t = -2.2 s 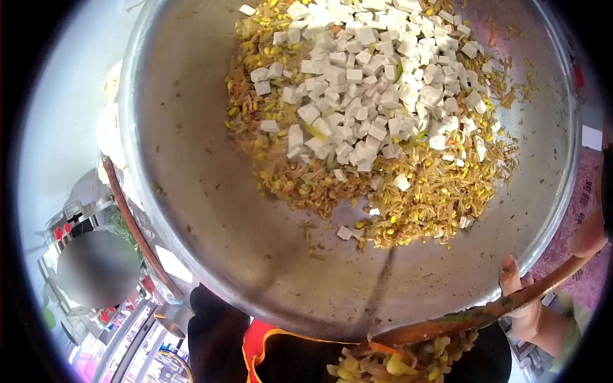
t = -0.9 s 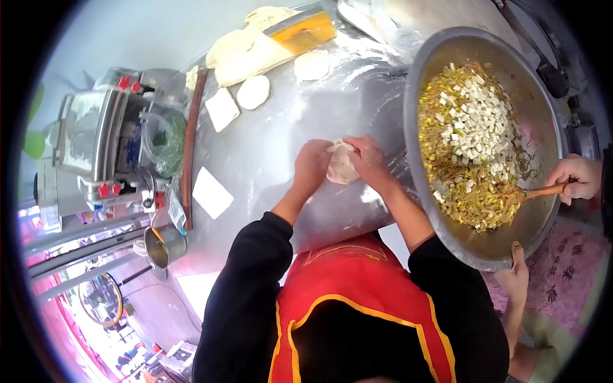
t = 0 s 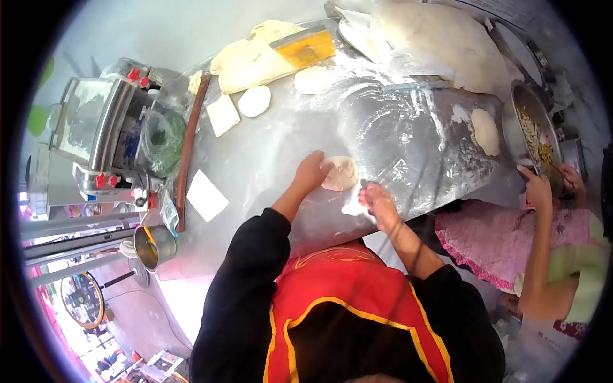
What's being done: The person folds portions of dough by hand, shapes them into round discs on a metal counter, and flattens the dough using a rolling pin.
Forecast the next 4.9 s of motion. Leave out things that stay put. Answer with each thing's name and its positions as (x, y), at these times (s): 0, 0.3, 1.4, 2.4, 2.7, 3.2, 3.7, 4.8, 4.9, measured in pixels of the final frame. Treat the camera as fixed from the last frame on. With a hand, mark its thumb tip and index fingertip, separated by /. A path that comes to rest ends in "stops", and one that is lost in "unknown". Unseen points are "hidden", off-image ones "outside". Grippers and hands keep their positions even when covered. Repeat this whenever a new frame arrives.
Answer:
small round dough portion: (339, 173) (338, 157) hidden (325, 175) (327, 172) (325, 172) (230, 147) stops
larger dough portion: (223, 115) (223, 115) (223, 115) (223, 115) (223, 115) (226, 107) (190, 156) (318, 156) (319, 157)
left hand: (330, 166)/(325, 160) (328, 174)/(326, 161) (338, 156)/(333, 135) (320, 174)/(313, 169) (243, 147)/(233, 148) (233, 108)/(224, 110) (185, 161)/(188, 155) (306, 163)/(297, 145) (313, 159)/(307, 138)
right hand: (365, 186)/(362, 183) (363, 159)/(344, 165) (354, 123)/(343, 138) (321, 164)/(323, 153) (321, 191)/(323, 164) (318, 189)/(320, 162) (289, 106)/(291, 90) (334, 150)/(338, 134) (323, 152)/(326, 131)

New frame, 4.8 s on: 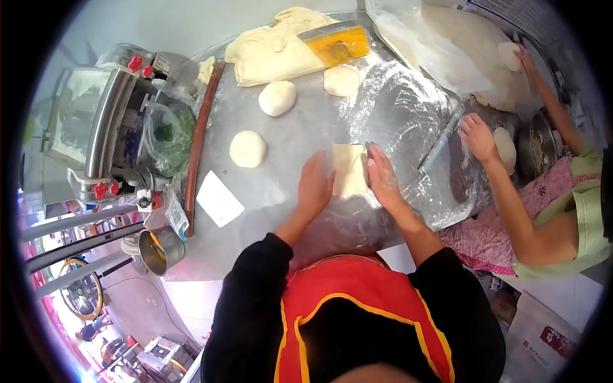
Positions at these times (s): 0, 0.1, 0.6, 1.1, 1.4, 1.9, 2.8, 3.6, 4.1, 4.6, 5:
larger dough portion: (350, 169) (350, 171) (350, 164) (349, 170) (348, 180) (348, 177) (350, 186) (345, 185) (347, 183) (337, 172) (336, 164)
left hand: (334, 174)/(325, 153) (342, 170)/(337, 147) (352, 187)/(347, 162) (337, 147)/(336, 145) (344, 183)/(348, 167) (334, 201)/(333, 197) (330, 179)/(324, 174) (348, 206)/(342, 181) (337, 179)/(331, 173) (340, 172)/(335, 151) (342, 167)/(335, 144)
right hand: (367, 164)/(371, 147) (355, 165)/(360, 143) (342, 196)/(349, 168) (357, 151)/(358, 144) (356, 183)/(355, 166) (338, 165)/(337, 157) (349, 168)/(350, 160) (353, 204)/(351, 184) (371, 190)/(360, 191) (386, 172)/(370, 175) (357, 149)/(339, 164)

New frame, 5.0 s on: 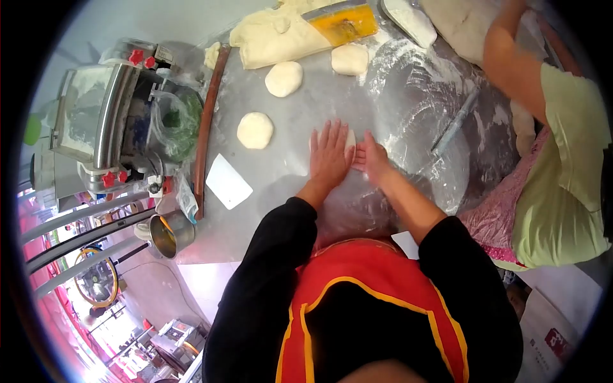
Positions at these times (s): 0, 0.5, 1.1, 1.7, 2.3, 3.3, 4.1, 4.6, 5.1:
small round dough portion: (255, 130) (255, 130) (255, 130) (245, 114) (228, 98) stops
larger dough portion: (345, 144) (341, 157) (337, 174) (319, 151) (278, 110) (274, 114) stops
flat dough disc: (350, 59) (350, 59) (350, 59) (350, 59) (346, 72) (362, 153) (359, 170) stops
long wooden rolling pin: (205, 128) (205, 128) (205, 128) (205, 128) (205, 128) (205, 128) (205, 128) (207, 122) (216, 145)
left hand: (351, 147)/(343, 124) (352, 147)/(342, 123) (335, 170)/(325, 158) (260, 121)/(251, 104) (291, 117)/(274, 97) (361, 156)/(355, 132) (354, 178)/(349, 155) (204, 178)/(195, 172) (223, 205)/(216, 206)
right hand: (367, 128)/(349, 144) (348, 120)/(347, 126) (334, 160)/(337, 147) (314, 173)/(303, 150) (337, 86)/(344, 61) (354, 152)/(360, 130) (349, 175)/(356, 149) (344, 176)/(349, 151) (344, 178)/(348, 152)

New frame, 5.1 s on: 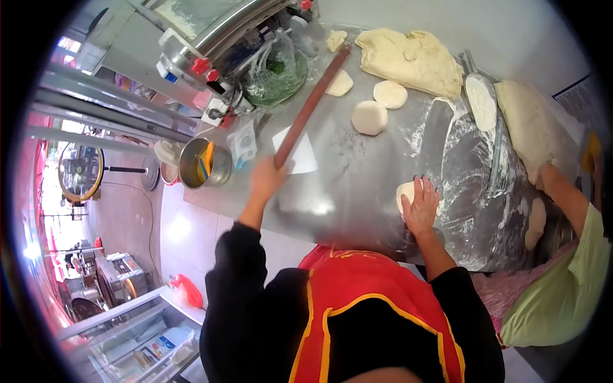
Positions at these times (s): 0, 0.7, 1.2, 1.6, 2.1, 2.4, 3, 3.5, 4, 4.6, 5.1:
flat dough disc: (413, 199) (406, 212) (406, 212) (406, 212) (406, 212) (406, 212) (406, 212) (406, 212) (396, 209) (410, 197) (410, 197)
long wooden rolling pin: (306, 112) (384, 221) (377, 232) (373, 228) (384, 225) (396, 223) (406, 189) (400, 198) (396, 222) (393, 218) (405, 172)
white plastic dough scraper: (298, 151) (298, 151) (291, 149) (290, 124) stops
left hand: (287, 166)/(276, 164) (344, 200)/(339, 196) (314, 126)/(312, 125) (291, 96)/(281, 82) (327, 142)/(321, 120) (356, 213)/(356, 192) (375, 151)/(373, 127) (369, 183)/(368, 161) (356, 224)/(364, 212) (352, 215)/(359, 198) (377, 130)/(378, 106)
right hand: (404, 197)/(419, 178) (427, 235)/(427, 225) (419, 240)/(420, 231) (417, 237)/(418, 227) (421, 234)/(423, 223) (431, 238)/(443, 222) (450, 182)/(464, 168) (444, 202)/(457, 190) (384, 197)/(388, 189) (437, 234)/(448, 220) (452, 158)/(464, 146)

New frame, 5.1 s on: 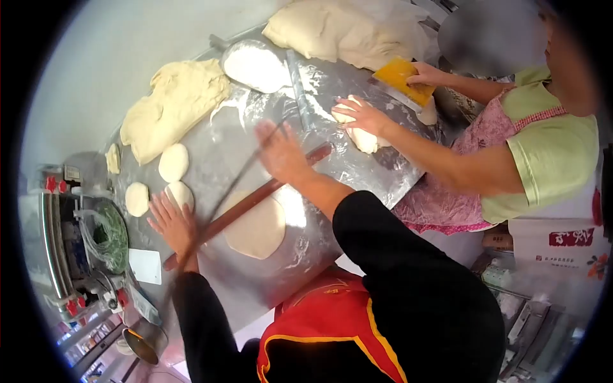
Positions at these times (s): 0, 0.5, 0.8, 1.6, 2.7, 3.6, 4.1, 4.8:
flat dough disc: (254, 223) (254, 223) (256, 229) (276, 238) (265, 220) (287, 218) (269, 231) (269, 231)
long wooden rolling pin: (247, 204) (272, 239) (280, 249) (272, 261) (281, 267) (309, 271) (273, 258) (258, 250)
left hand: (186, 211)/(165, 196) (233, 280)/(224, 268) (252, 294)/(243, 287) (248, 284)/(229, 273) (261, 301)/(252, 294) (277, 307)/(268, 298) (249, 293)/(233, 284) (232, 278)/(209, 268)
right hand: (261, 157)/(261, 134) (287, 221)/(287, 198) (256, 215)/(256, 205) (319, 229)/(314, 211) (246, 216)/(241, 205) (273, 232)/(270, 204) (321, 226)/(315, 204) (307, 222)/(302, 199)

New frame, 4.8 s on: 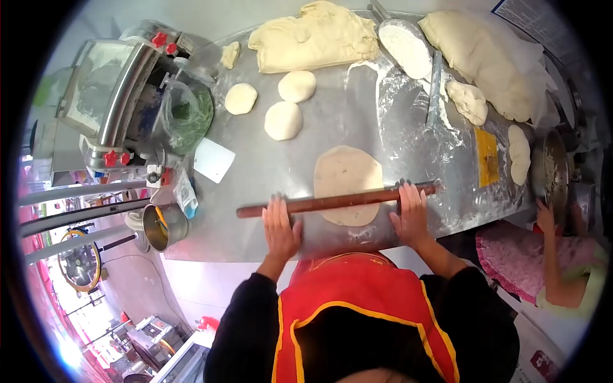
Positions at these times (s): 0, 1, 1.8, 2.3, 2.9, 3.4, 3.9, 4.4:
flat dough disc: (349, 184) (350, 189) (344, 212) (345, 199) stops
long wooden rolling pin: (339, 201) (285, 175) (324, 187) (349, 228) (334, 169) (334, 215) (332, 250) (314, 240)
left hand: (297, 212)/(282, 192) (265, 254)/(256, 255) (269, 228)/(264, 223) (297, 248)/(292, 235) (286, 147)/(267, 127) (290, 211)/(275, 192) (307, 297)/(299, 294) (297, 293)/(292, 291)
right hand: (393, 201)/(401, 180) (336, 169)/(340, 153) (365, 220)/(368, 212) (415, 230)/(415, 216) (398, 145)/(407, 123) (398, 209)/(405, 189) (365, 223)/(354, 211) (304, 209)/(290, 189)

